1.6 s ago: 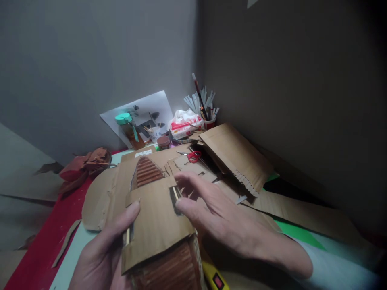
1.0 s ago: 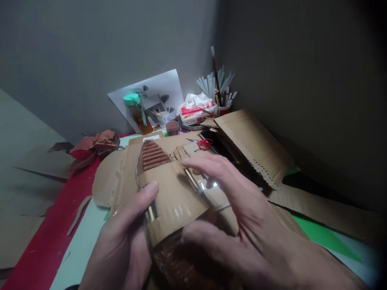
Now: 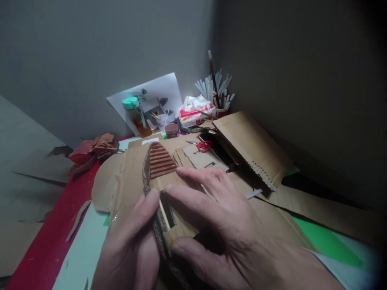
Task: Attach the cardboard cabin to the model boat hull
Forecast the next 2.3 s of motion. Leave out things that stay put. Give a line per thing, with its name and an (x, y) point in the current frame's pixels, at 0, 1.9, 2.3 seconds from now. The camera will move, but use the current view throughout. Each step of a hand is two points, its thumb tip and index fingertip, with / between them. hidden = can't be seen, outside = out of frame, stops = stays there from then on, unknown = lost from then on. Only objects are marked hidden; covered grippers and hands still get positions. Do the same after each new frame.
brown cardboard model boat hull: (169, 201) hidden (142, 236)
curved cardboard cabin with windows: (178, 208) (153, 239) (132, 233)
right hand: (173, 242)/(163, 192) (188, 221)/(178, 204) (195, 209)/(178, 197)

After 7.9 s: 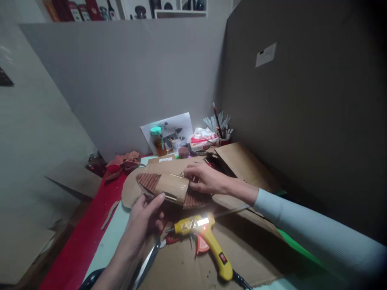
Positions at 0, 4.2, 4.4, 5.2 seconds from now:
brown cardboard model boat hull: (172, 191) (188, 166) (188, 166) (175, 171)
curved cardboard cabin with windows: (172, 188) (185, 164) (185, 164) (174, 170)
right hand: (183, 188)/(181, 181) (260, 171)/(262, 181) (247, 173)/(245, 177) (197, 174)/(197, 178)

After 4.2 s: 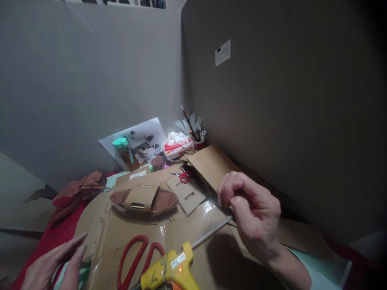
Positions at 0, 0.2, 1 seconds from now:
brown cardboard model boat hull: (144, 201) (144, 201) (136, 202)
right hand: (231, 190)/(233, 208) (217, 196)/(214, 206) (166, 196)/(168, 200)

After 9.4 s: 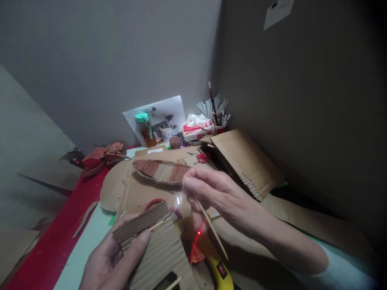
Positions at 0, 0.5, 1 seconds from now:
thin wooden stick: (211, 226) (189, 203) (170, 213)
right hand: (180, 179)/(193, 199) (193, 204)/(184, 220) (187, 227)/(177, 236)

